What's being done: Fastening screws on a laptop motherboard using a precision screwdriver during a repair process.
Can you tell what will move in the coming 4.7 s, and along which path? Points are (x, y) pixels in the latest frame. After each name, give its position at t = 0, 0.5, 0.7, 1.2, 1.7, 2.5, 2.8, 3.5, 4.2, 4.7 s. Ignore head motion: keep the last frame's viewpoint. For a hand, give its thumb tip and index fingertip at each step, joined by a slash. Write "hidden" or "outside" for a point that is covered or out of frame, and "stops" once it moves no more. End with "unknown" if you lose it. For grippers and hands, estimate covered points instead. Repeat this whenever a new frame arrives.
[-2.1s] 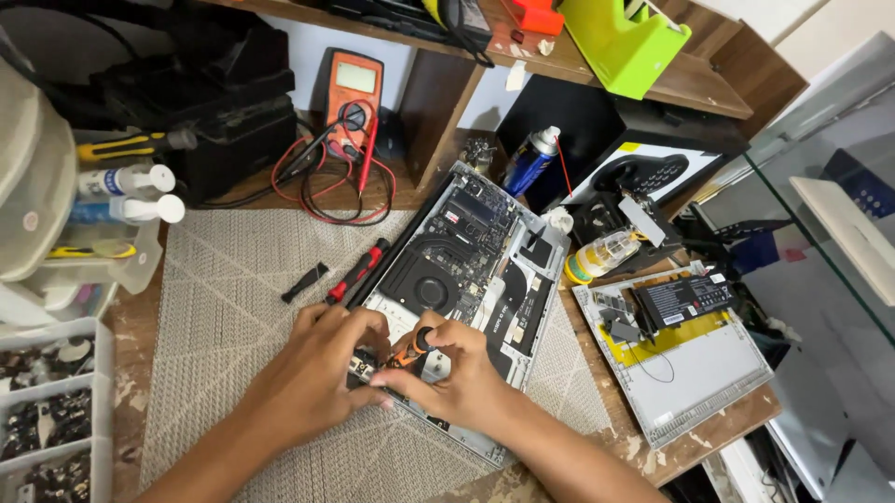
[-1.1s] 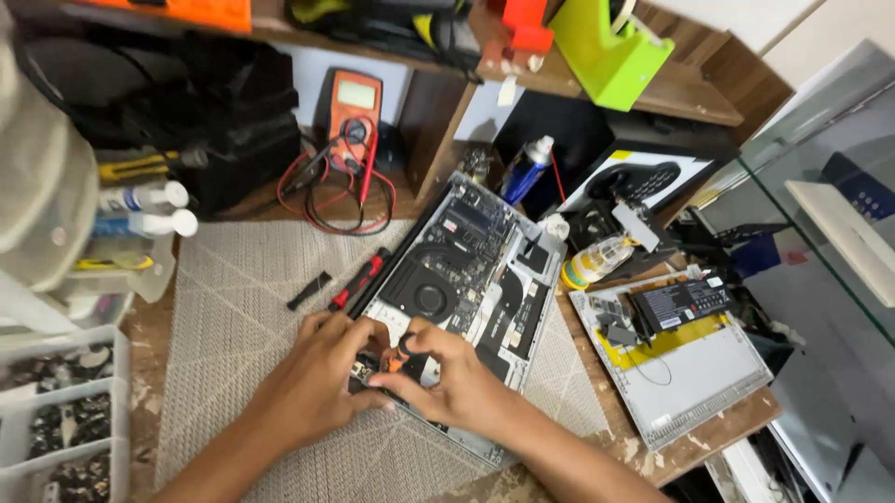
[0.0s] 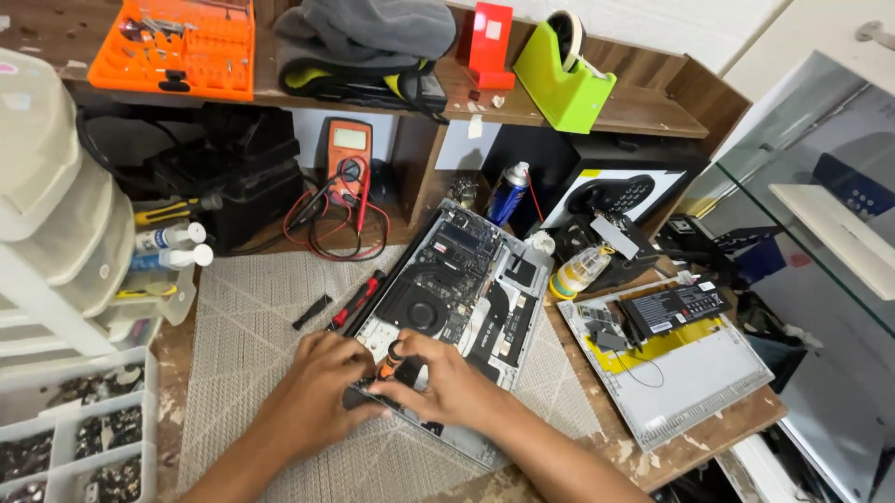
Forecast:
orange and black precision screwdriver: (390, 362) (393, 354) (392, 362) (391, 360) (386, 362) (391, 371) (390, 372) (386, 365) (392, 373) (444, 323)
right hand: (375, 388)/(396, 357) (384, 381)/(404, 334) (385, 391)/(397, 347) (385, 383)/(395, 348) (377, 386)/(391, 346) (385, 386)/(405, 387) (387, 389)/(396, 381) (390, 394)/(419, 335) (376, 399)/(388, 368) (438, 325)/(440, 324)

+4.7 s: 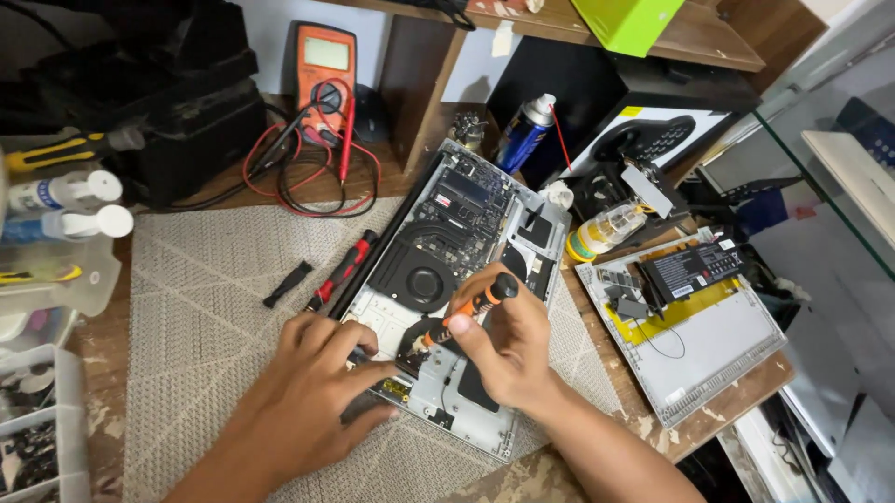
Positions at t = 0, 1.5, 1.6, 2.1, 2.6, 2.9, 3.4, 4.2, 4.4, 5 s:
orange and black precision screwdriver: (463, 312) (447, 280) (445, 279) (431, 283) (443, 285) (441, 286) (440, 290) (444, 295) (443, 302) (447, 309)
left hand: (396, 417)/(396, 368) (398, 410)/(369, 330) (399, 409)/(370, 326) (400, 411)/(374, 319) (368, 354)/(367, 320) (371, 357)/(374, 326) (366, 354)/(372, 330) (370, 354)/(367, 339) stops
right hand: (456, 315)/(457, 311) (440, 285)/(442, 270) (437, 287)/(440, 271) (424, 291)/(427, 274) (447, 285)/(447, 275) (444, 287)/(443, 277) (440, 293)/(440, 280) (444, 297)/(446, 284) (441, 306)/(444, 291) (444, 314)/(449, 298)

